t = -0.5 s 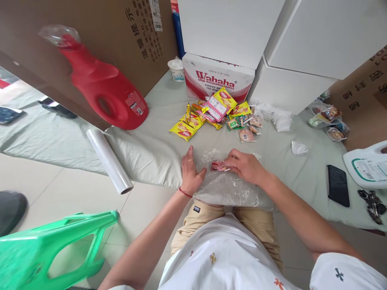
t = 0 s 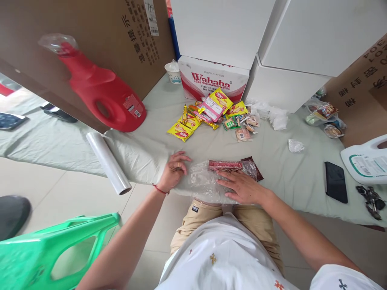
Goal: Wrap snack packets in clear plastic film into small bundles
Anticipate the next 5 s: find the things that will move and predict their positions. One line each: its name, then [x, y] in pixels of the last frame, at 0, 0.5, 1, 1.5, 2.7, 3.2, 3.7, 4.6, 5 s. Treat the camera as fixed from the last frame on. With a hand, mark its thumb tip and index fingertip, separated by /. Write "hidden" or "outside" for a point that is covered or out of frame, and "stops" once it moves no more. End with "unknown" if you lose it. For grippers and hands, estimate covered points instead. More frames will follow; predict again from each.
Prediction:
red snack packet: [226, 166] [227, 166] [223, 166] [219, 164] [224, 166] [229, 166] [229, 170] [220, 176] [212, 175]
clear plastic film sheet: [212, 180] [218, 185] [222, 176] [220, 168] [228, 161] [230, 163] [229, 166] [219, 173] [212, 172]
left hand: [182, 170]/[184, 175] [214, 177]/[226, 177] [207, 175]/[220, 166] [208, 167]/[207, 167] [220, 159]/[224, 165] [220, 163]/[214, 147] [219, 169]/[216, 161] [224, 172]/[227, 173] [213, 165]/[216, 163]
right hand: [226, 194]/[216, 182] [229, 209]/[222, 188] [236, 159]/[231, 161] [231, 156]/[231, 156] [223, 170]/[215, 166] [240, 158]/[238, 160] [239, 165]/[241, 166] [224, 171]/[214, 165] [218, 180]/[207, 170]

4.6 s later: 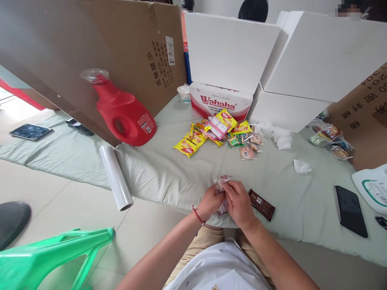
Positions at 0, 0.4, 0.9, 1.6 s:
red snack packet: [223, 196] [216, 194] [229, 197] [233, 199]
clear plastic film sheet: [223, 193] [216, 192] [229, 196] [233, 199]
left hand: [228, 192]/[231, 193] [217, 184]/[220, 182] [227, 182]/[228, 181] [230, 179]/[231, 193]
right hand: [228, 192]/[218, 184] [221, 200]/[211, 189] [234, 186]/[232, 189] [241, 187]/[233, 192]

